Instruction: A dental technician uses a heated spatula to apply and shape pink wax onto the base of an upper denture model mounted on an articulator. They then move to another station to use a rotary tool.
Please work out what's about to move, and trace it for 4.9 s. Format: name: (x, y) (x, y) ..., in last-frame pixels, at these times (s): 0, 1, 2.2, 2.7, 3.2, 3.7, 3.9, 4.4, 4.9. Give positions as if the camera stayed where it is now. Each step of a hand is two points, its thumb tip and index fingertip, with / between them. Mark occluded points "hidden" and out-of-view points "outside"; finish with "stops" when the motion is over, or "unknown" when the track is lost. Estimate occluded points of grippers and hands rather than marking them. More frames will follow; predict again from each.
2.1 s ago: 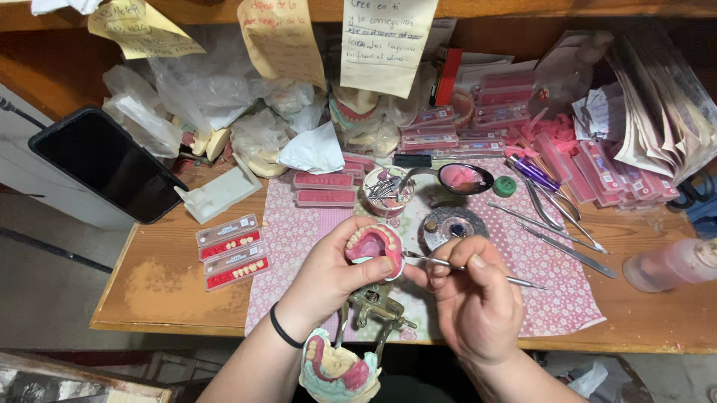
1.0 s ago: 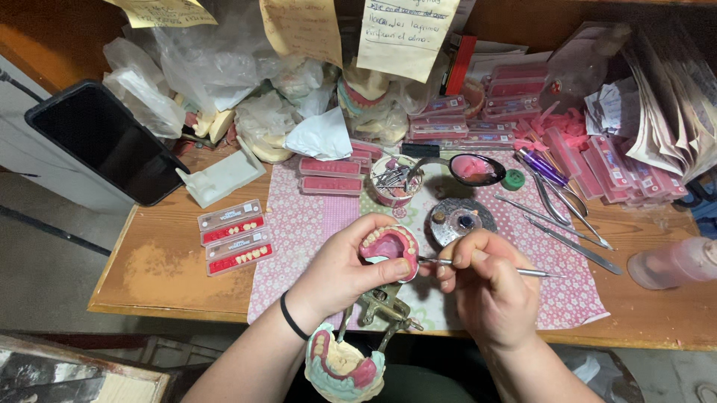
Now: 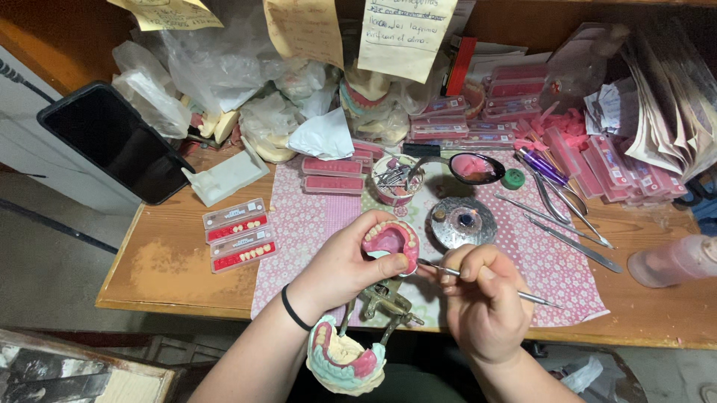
metal wax spatula: (488, 284) (443, 340) (476, 303) (473, 307) (468, 308) (454, 311) (447, 313) (481, 317) (438, 286)
left hand: (409, 262)/(401, 233) (401, 261)/(398, 222) (399, 261)/(397, 224) (399, 260)/(397, 223) (400, 260)/(397, 224) (399, 256)/(397, 223) (398, 259)/(396, 224) (396, 257)/(397, 223) (398, 252)/(395, 220)
right hand: (479, 276)/(468, 283) (424, 310)/(413, 313) (467, 289)/(448, 290) (459, 289)/(441, 291) (453, 288)/(435, 288) (437, 286)/(421, 283) (431, 286)/(417, 284) (465, 296)/(446, 301) (399, 270)/(431, 273)

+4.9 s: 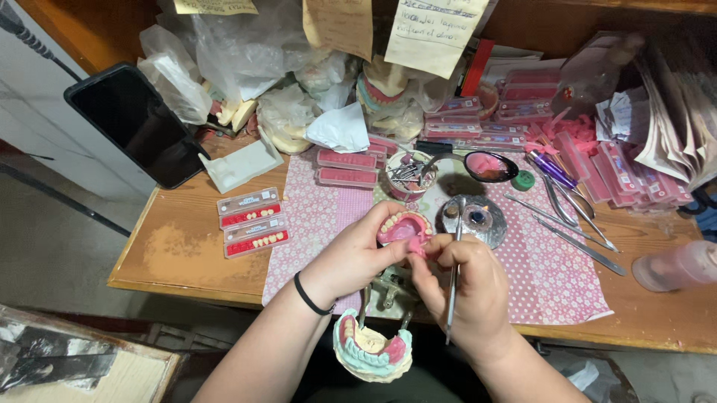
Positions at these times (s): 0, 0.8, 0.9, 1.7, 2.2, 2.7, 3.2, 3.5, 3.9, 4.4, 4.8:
metal articulator with upper and lower denture models: (388, 291) (389, 230) (389, 229) (389, 225) stops
metal wax spatula: (454, 278) (603, 136) (621, 142) (557, 257) (551, 254) (549, 253) stops
left hand: (413, 244)/(410, 214) (399, 192)/(387, 153) (396, 194)/(387, 158) (389, 197)/(386, 156) (376, 203)/(370, 148) (318, 161)/(328, 158) (489, 148)/(485, 147) (481, 156)/(473, 141) (406, 103)/(422, 114) (227, 209)/(210, 198) (180, 242)/(179, 244)
right hand: (415, 261)/(447, 264) (578, 136)/(600, 132) (600, 130)/(616, 133) (550, 258)/(548, 246) (543, 252)/(552, 235) (551, 252)/(559, 235) (555, 253)/(561, 239) (553, 253)/(561, 238) (556, 252)/(563, 243) (560, 251)/(551, 255) (494, 263)/(504, 252)

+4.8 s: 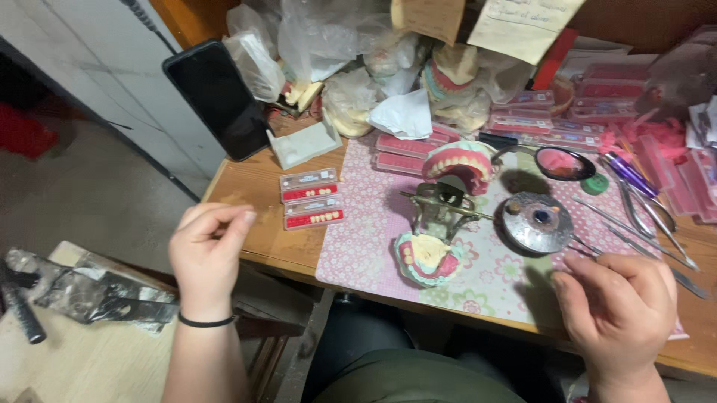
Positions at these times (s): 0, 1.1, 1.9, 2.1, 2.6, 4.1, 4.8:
black and silver rotary handpiece: hidden hidden hidden hidden hidden (196, 354) (182, 396)
left hand: (250, 212)/(248, 214) (322, 217)/(320, 218) (327, 215)/(319, 218) (319, 212)/(320, 207) (278, 317)/(279, 306) outside outside
right hand: (559, 269)/(572, 258) (312, 289)/(335, 252) (313, 291)/(336, 244) (302, 288)/(333, 240) (285, 309)/(283, 334) (171, 367)/(177, 382) (159, 398)/(149, 402)

